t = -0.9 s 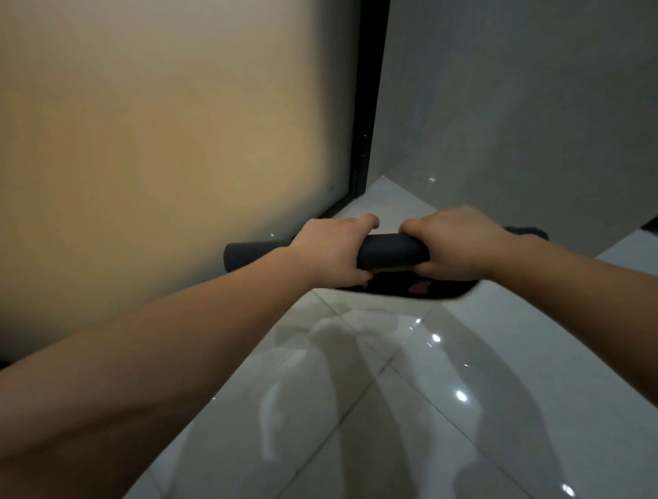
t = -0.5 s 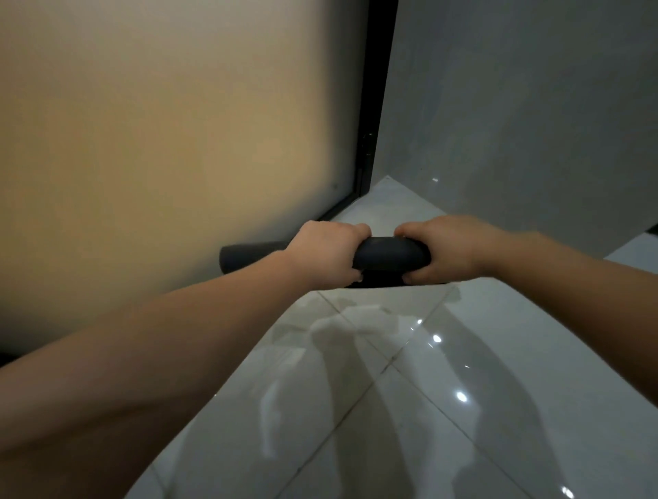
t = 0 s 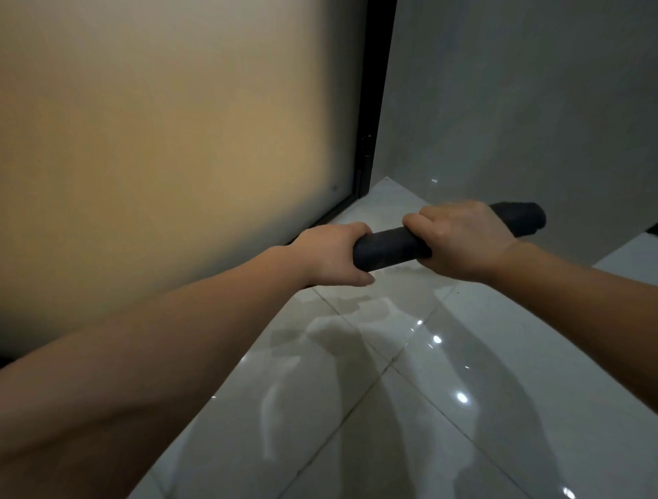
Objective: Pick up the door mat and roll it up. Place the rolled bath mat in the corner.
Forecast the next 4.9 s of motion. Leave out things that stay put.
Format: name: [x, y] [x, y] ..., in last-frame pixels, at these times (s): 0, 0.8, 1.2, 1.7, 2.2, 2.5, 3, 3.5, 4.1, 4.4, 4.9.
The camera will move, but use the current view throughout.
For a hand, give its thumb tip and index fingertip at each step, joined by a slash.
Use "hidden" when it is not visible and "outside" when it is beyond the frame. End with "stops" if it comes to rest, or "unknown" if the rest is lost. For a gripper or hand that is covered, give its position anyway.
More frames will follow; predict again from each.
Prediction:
rolled dark gray mat: [389, 248] [391, 245] [373, 247] [358, 262] [277, 298] [185, 364] outside outside outside outside outside
left hand: [371, 275]/[371, 244] [387, 277]/[378, 252] [393, 285]/[371, 253] [385, 279]/[359, 246] [261, 317]/[246, 293] [175, 371]/[159, 345] outside outside outside outside outside
right hand: [415, 248]/[414, 232] [399, 234]/[406, 200] [376, 153]/[370, 149] [332, 184]/[333, 168] [238, 255]/[281, 244] [176, 323]/[223, 323] outside outside outside outside outside

